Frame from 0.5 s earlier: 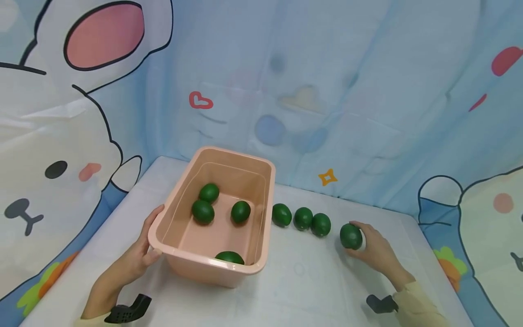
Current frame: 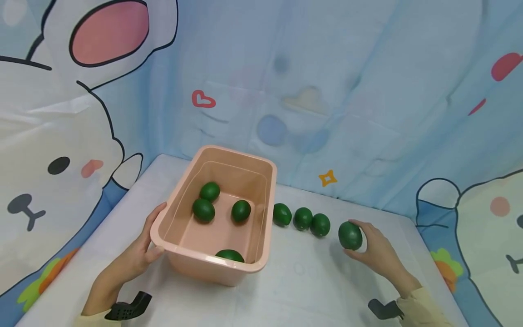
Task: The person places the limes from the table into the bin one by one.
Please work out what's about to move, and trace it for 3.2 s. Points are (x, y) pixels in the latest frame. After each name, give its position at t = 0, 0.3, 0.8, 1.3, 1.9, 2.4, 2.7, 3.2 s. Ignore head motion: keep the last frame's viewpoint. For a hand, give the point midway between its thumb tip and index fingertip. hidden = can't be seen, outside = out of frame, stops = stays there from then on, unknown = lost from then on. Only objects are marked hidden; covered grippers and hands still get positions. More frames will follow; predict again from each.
green lime: (350, 235) (347, 233) (333, 226) (316, 219) (295, 215) (283, 214) (281, 221) outside
right hand: (360, 233) (356, 231) (342, 225) (326, 217) (305, 214) (295, 212) (289, 210) (299, 225)

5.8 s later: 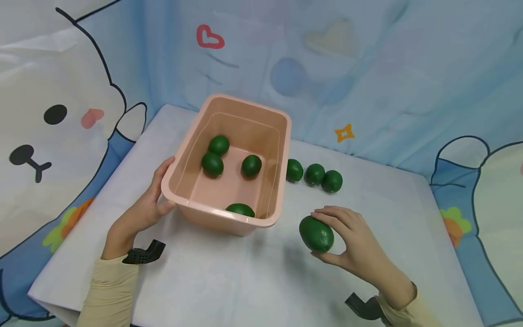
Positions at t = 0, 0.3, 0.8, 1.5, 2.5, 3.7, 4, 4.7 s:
green lime: (316, 233) (317, 220) (313, 198) (285, 182) (216, 192) stops
right hand: (325, 231) (326, 218) (323, 197) (296, 183) (318, 172) (357, 178) (353, 179) (345, 181)

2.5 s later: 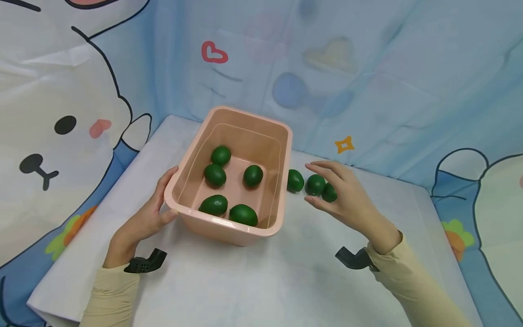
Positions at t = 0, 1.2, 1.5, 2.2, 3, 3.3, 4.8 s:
green lime: (329, 192) (329, 192) (329, 192) (329, 192) (334, 191) (334, 191) (341, 194)
right hand: (318, 181) (358, 188) (354, 189) (345, 191) (341, 191) (341, 191) (350, 193)

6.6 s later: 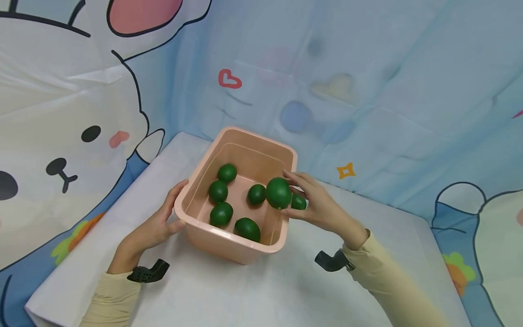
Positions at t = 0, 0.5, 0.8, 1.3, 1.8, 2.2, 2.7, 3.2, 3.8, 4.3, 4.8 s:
green lime: (279, 193) (239, 196) stops
green lime: (317, 207) (317, 207) (317, 207) (317, 207) (317, 207) (319, 207) (318, 207) (319, 208) (328, 207) (330, 201) (315, 193)
right hand: (297, 191) (317, 197) (329, 203) (335, 206) (332, 207) (328, 205) (325, 204) (327, 205) (336, 204) (338, 198) (325, 191)

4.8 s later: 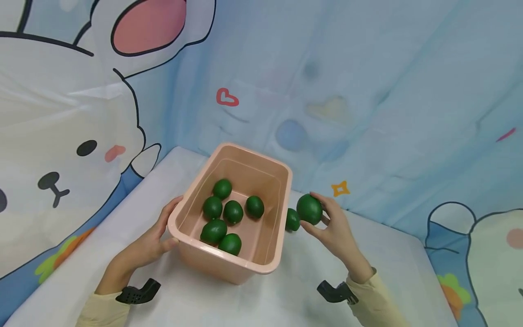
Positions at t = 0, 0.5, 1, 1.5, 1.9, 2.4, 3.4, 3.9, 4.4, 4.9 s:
green lime: (309, 209) (287, 205) (248, 237) stops
green lime: (293, 220) (293, 220) (293, 220) (293, 220) (293, 220) (293, 220) (295, 220) (296, 219) (298, 221) (309, 223)
right hand: (319, 207) (297, 203) (287, 204) (306, 209) (317, 216) (315, 219) (302, 215) (301, 215) (304, 215) (319, 217)

